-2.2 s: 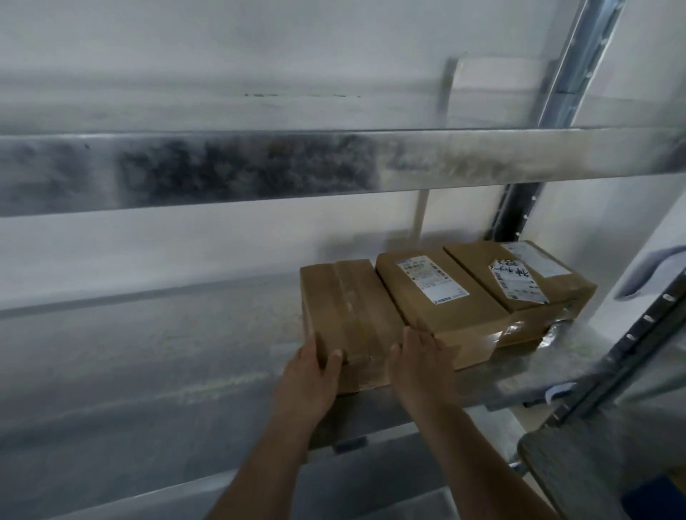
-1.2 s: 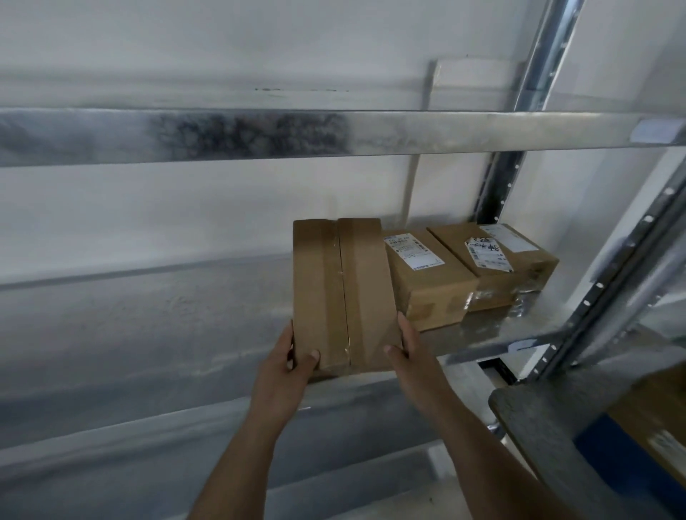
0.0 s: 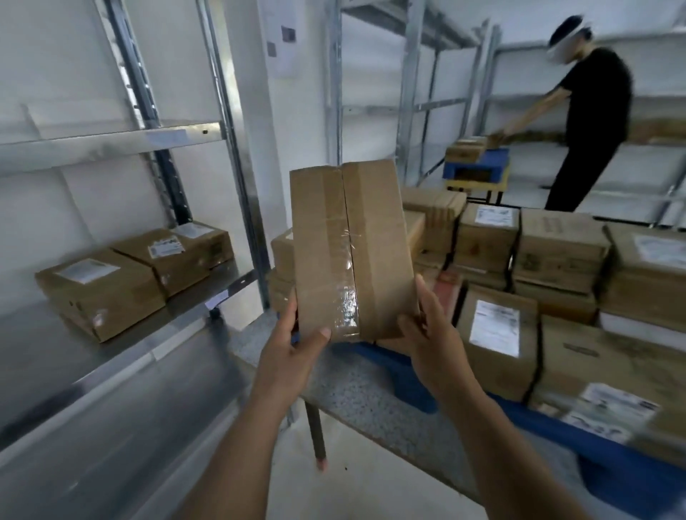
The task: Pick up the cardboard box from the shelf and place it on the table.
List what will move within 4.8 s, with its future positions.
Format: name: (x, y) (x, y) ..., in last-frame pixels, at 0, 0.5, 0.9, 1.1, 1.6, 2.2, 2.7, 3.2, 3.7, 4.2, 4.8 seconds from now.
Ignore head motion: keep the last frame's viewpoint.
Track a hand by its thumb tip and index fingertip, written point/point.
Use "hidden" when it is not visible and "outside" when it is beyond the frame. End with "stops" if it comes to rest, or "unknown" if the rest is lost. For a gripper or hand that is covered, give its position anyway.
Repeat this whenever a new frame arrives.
plain taped cardboard box: (353, 250) (461, 253) (464, 268) (460, 272) (446, 264) (452, 261) stops
cardboard box with printed label: (100, 292) (100, 292) (100, 292) (100, 292) (100, 292) (100, 292) (100, 292) (100, 292) (100, 292) (89, 280) (71, 303)
left hand: (327, 323)/(293, 281) (426, 300)/(404, 267) (425, 289)/(413, 267) (420, 291)/(413, 267) (391, 263)/(386, 251) (394, 255)/(381, 241) (308, 300)/(292, 273) (146, 302)/(129, 285) (34, 309)/(19, 295) (59, 284)/(47, 282) (28, 310)/(25, 317)
right hand: (401, 315)/(416, 271) (494, 314)/(520, 280) (486, 307)/(511, 284) (472, 316)/(500, 286) (467, 308)/(478, 274) (425, 270)/(432, 250) (328, 288)/(330, 266) (159, 283)/(164, 261) (64, 279)/(78, 275) (118, 261)/(126, 264) (102, 288)/(102, 288)

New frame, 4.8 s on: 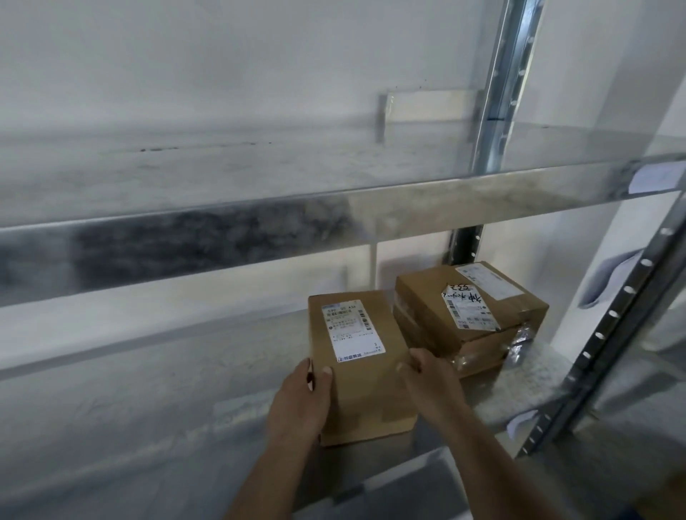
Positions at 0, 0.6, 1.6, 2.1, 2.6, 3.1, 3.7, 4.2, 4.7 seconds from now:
cardboard box with printed label: (361, 362) (394, 354) hidden hidden hidden hidden hidden hidden hidden
left hand: (325, 362)/(315, 357) (364, 424)/(337, 369) unknown
right hand: (402, 363)/(400, 361) (449, 427)/(452, 373) unknown

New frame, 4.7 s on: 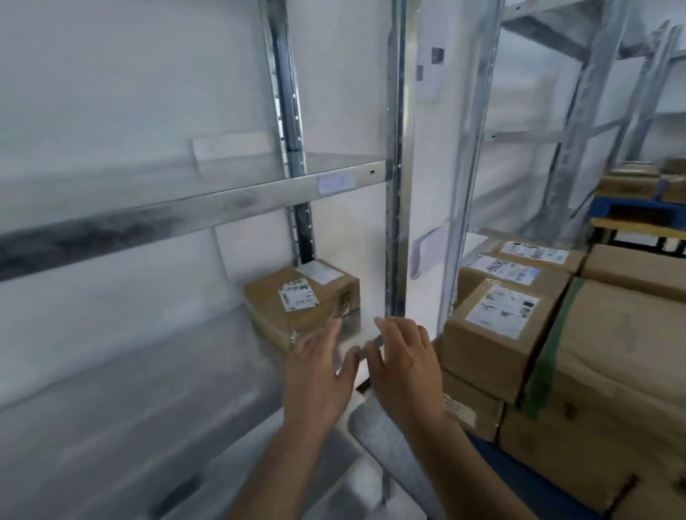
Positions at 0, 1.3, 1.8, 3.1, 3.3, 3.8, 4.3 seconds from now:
cardboard box with scribbled label: (292, 306) (268, 318) (261, 321) outside outside hidden hidden
left hand: (353, 344)/(339, 312) (245, 315)/(240, 320) (239, 345)/(235, 326) outside outside unknown
right hand: (372, 348)/(374, 331) (292, 312)/(295, 314) (289, 339)/(288, 324) outside unknown

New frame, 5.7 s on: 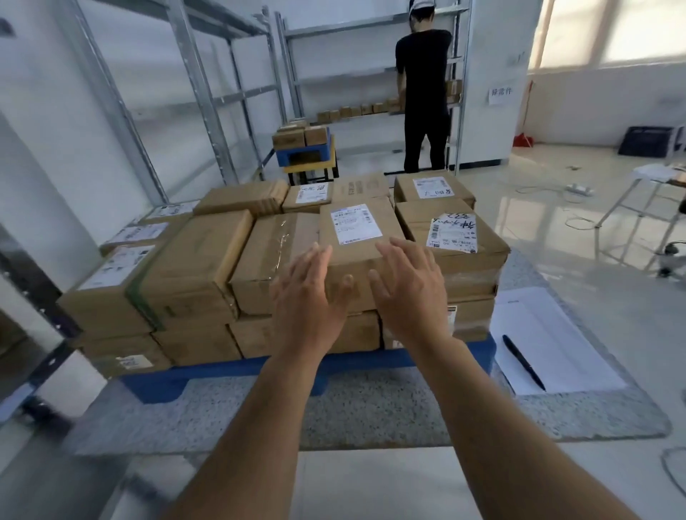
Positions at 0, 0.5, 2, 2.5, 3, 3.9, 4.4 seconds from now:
small cardboard box with white label: outside outside outside outside outside (101, 214) (236, 195)
left hand: (351, 270)/(326, 241) (211, 264)/(200, 238) outside outside outside (58, 253)/(52, 231) (195, 209)/(194, 195)
right hand: (373, 269)/(380, 241) (233, 271)/(243, 245) outside outside outside (111, 240)/(110, 218) (235, 203)/(246, 194)

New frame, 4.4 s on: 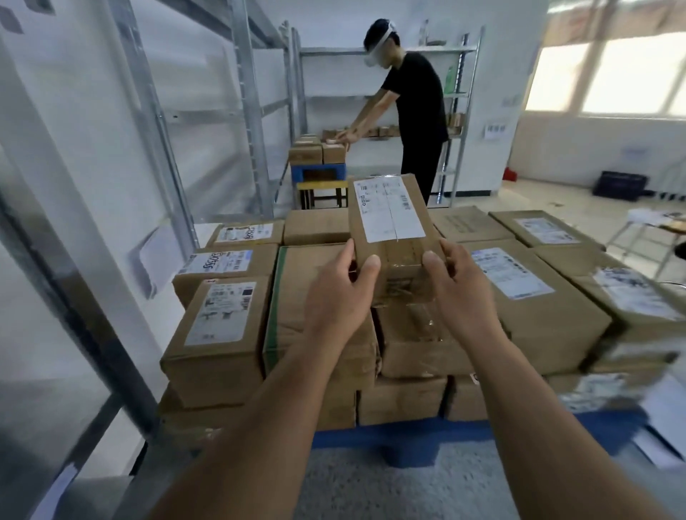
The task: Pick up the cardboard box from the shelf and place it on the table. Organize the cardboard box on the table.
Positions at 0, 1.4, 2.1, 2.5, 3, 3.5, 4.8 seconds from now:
cardboard box with scribbled label: (611, 300) (611, 300) (607, 301) (614, 303) (608, 302) (598, 304) (633, 298)
small cardboard box with white label: (393, 234) (390, 259) stops
left hand: (376, 254)/(355, 233) (560, 340)/(528, 290) (581, 329)/(546, 306) (649, 331)/(618, 287) (643, 303)/(622, 280) (619, 304)/(599, 287) (609, 251)/(564, 234)
right hand: (428, 250)/(428, 238) (626, 320)/(629, 291) outside outside/(678, 317) (680, 309)/(669, 316) (666, 326)/(648, 342) (576, 249)/(563, 257)

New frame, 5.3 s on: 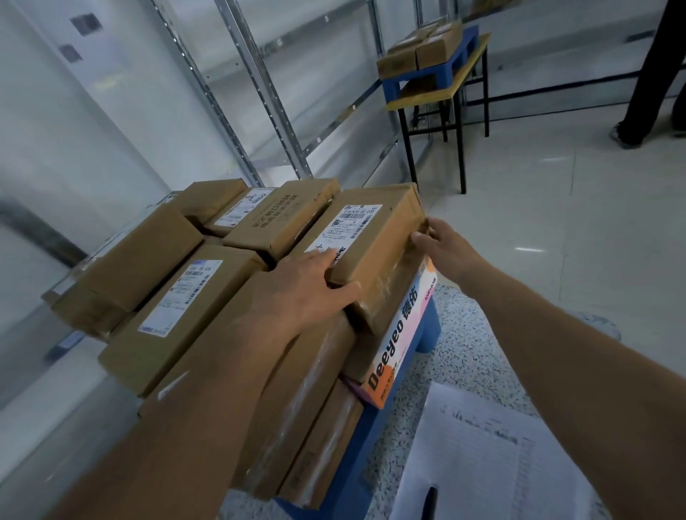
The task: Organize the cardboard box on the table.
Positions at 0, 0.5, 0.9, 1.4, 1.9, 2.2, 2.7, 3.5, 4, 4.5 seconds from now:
cardboard box with scribbled label: (273, 381) (273, 381) (273, 381) (273, 381) (273, 381) (273, 381) (252, 381) (257, 363) stops
left hand: (362, 279)/(337, 238) (350, 294)/(327, 250) (307, 337)/(266, 274) (265, 417)/(241, 344) (263, 406)/(243, 342) (248, 415)/(215, 338) (215, 430)/(185, 413) (248, 360)/(138, 358) (359, 277)/(316, 249) (346, 289)/(312, 259)
right hand: (412, 231)/(418, 223) (405, 251)/(417, 231) (413, 281)/(431, 265) (368, 390)/(361, 404) (333, 433)/(348, 388) (358, 436)/(369, 433) (399, 386)/(399, 382) (434, 316)/(429, 303) (422, 246)/(416, 237) (416, 257)/(419, 258)

